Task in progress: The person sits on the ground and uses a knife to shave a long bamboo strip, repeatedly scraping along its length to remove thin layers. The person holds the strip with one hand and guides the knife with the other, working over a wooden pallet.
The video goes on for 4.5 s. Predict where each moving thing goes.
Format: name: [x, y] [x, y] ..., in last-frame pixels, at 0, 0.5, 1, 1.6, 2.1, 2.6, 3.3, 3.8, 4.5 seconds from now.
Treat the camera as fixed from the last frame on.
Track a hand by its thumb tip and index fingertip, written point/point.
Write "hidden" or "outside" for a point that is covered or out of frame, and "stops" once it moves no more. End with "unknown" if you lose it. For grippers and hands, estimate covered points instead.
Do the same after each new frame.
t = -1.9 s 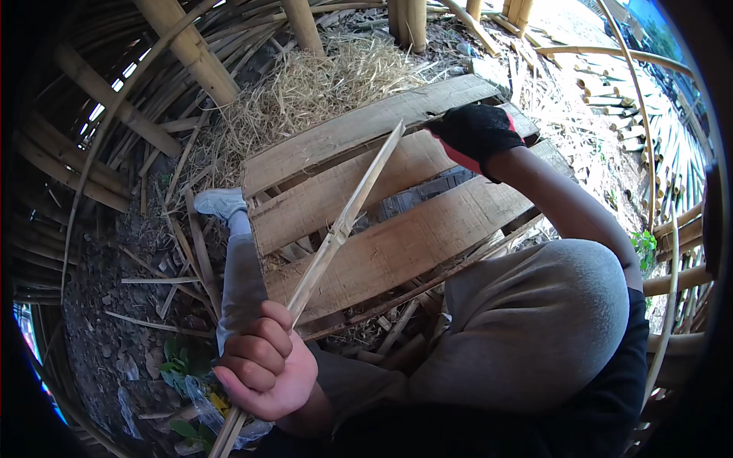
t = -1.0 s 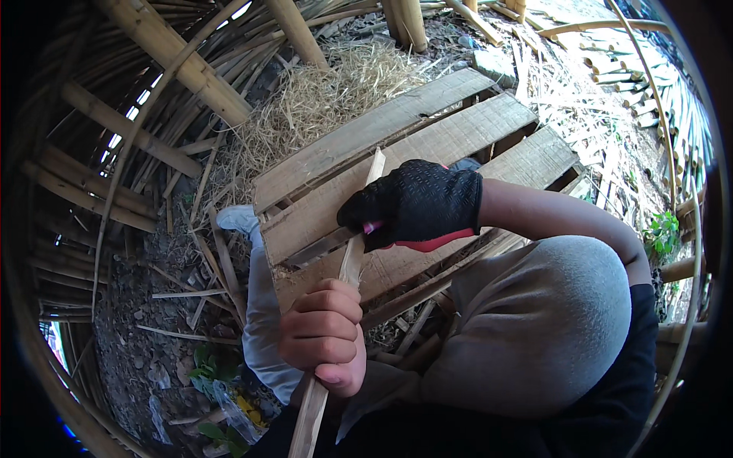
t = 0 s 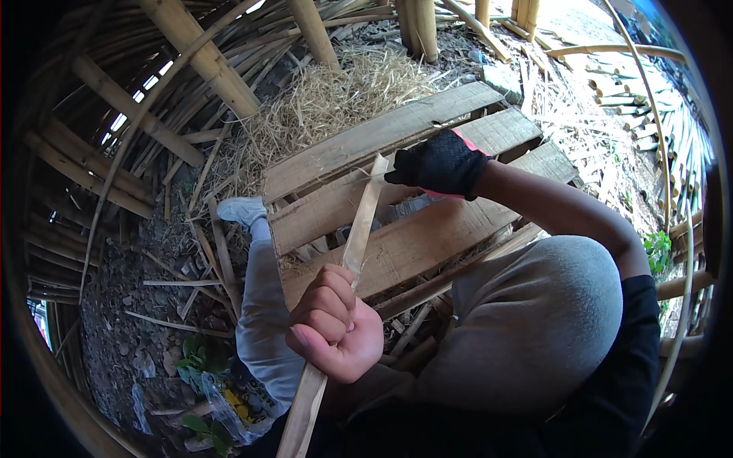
long bamboo strip: [349, 266] [336, 271] [328, 263] [325, 277] [332, 275] [333, 277] [332, 280] [334, 279] hidden
small knife: [380, 175] [386, 149] [386, 168] [383, 147] [365, 192] [373, 199] [389, 186] [382, 207] [364, 210]
left hand: [288, 325]/[335, 339] [262, 330]/[310, 346] [249, 317]/[299, 340] [249, 337]/[300, 355] [255, 334]/[304, 353] [251, 332]/[300, 351] [259, 336]/[304, 352] [254, 331]/[303, 352] unknown
right hand: [397, 178]/[406, 166] [398, 160]/[402, 153] [410, 181]/[416, 173] [410, 164]/[404, 154] [395, 189]/[397, 181] [400, 199]/[387, 196] [414, 180]/[416, 175] [413, 205]/[405, 201] [392, 209]/[384, 199]

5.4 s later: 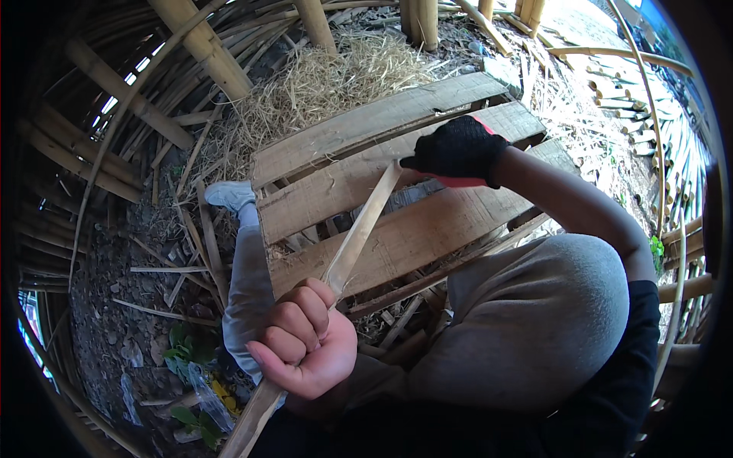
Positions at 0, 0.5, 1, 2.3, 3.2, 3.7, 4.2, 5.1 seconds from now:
long bamboo strip: [336, 278] [329, 285] [274, 264] [231, 257] [286, 260] [301, 265] [305, 261] [312, 255]
small knife: [395, 163] [396, 168] [417, 103] [395, 88] [410, 118] [383, 135] [370, 161] [314, 221]
left hand: [246, 335]/[302, 355] [235, 339]/[290, 361] [179, 371]/[240, 381] [151, 354]/[207, 367] [198, 324]/[247, 342] [229, 323]/[269, 339] [232, 317]/[272, 334] [231, 304]/[279, 323]
right hand: [420, 163]/[426, 159] [423, 172]/[419, 166] [440, 130]/[429, 99] [394, 100]/[387, 95] [461, 121]/[438, 103] [409, 135]/[408, 128] [399, 167]/[394, 161] [362, 217]/[350, 215]

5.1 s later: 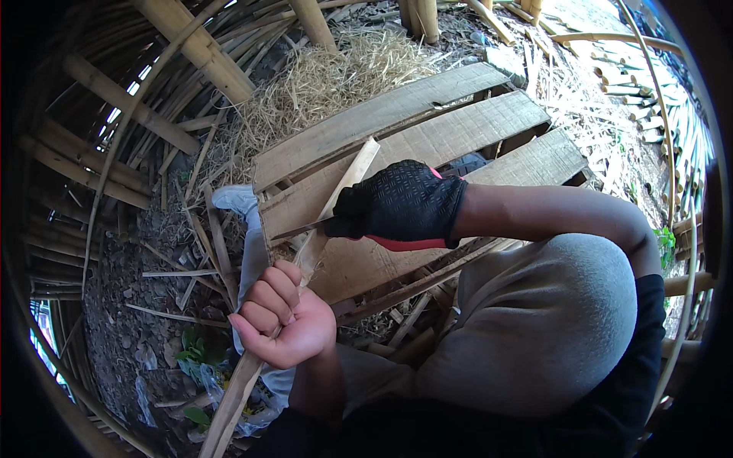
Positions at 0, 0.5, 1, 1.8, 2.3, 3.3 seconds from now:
long bamboo strip: [305, 263] [313, 262] [311, 262] [319, 253] [338, 243] [320, 255]
small knife: [307, 229] [363, 151] [385, 134] [342, 186] [363, 155] [338, 163]
left hand: [227, 314]/[275, 331] [238, 316]/[284, 335] [238, 322]/[284, 339] [286, 331]/[302, 326] [320, 327]/[318, 321] [278, 332]/[307, 334]
right hand: [355, 223]/[343, 221] [384, 166]/[382, 158] [408, 139]/[416, 130] [376, 196]/[380, 182] [383, 148]/[405, 158] [354, 147]/[384, 160]

